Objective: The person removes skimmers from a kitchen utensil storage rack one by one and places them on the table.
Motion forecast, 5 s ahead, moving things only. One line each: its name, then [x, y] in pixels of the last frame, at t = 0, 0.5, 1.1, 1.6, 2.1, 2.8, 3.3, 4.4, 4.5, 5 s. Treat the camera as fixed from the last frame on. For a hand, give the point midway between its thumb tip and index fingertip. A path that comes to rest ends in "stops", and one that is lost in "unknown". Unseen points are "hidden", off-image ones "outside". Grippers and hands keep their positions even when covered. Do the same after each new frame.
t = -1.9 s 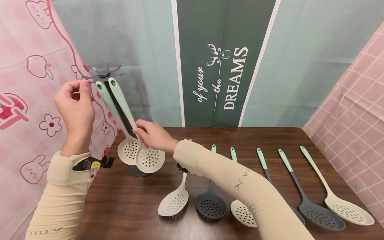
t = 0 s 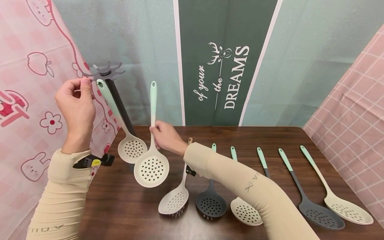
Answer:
cream skimmer with mint handle: [152, 138] [158, 155] [160, 170] [161, 173] [163, 175] stops
right hand: [153, 132] [159, 148] [163, 165] [165, 170] [167, 173] [167, 176] [168, 178] [154, 141] [150, 138] [140, 126]

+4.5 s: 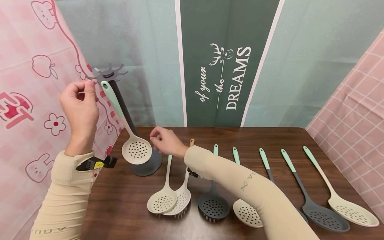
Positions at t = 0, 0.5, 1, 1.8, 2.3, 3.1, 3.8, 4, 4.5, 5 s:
cream skimmer with mint handle: [127, 125] [128, 125] [130, 124] [131, 125] [134, 125] [135, 119] [140, 117] [143, 118] [150, 131] [150, 141]
left hand: [93, 79] [94, 80] [97, 83] [101, 82] stops
right hand: [152, 139] [142, 127] [132, 124] [131, 125] [133, 125] [135, 120] [140, 117] [143, 116] [151, 123] [153, 131]

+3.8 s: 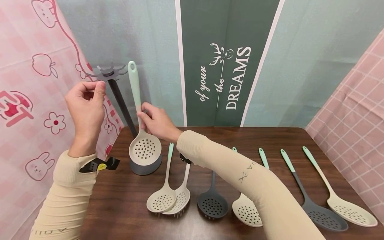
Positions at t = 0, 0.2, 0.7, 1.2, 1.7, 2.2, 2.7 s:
cream skimmer with mint handle: [140, 117] [143, 117] [150, 130] [150, 140] [150, 155] [147, 169] [148, 175]
right hand: [140, 116] [143, 115] [151, 122] [153, 130] [151, 144] [150, 162] [150, 167]

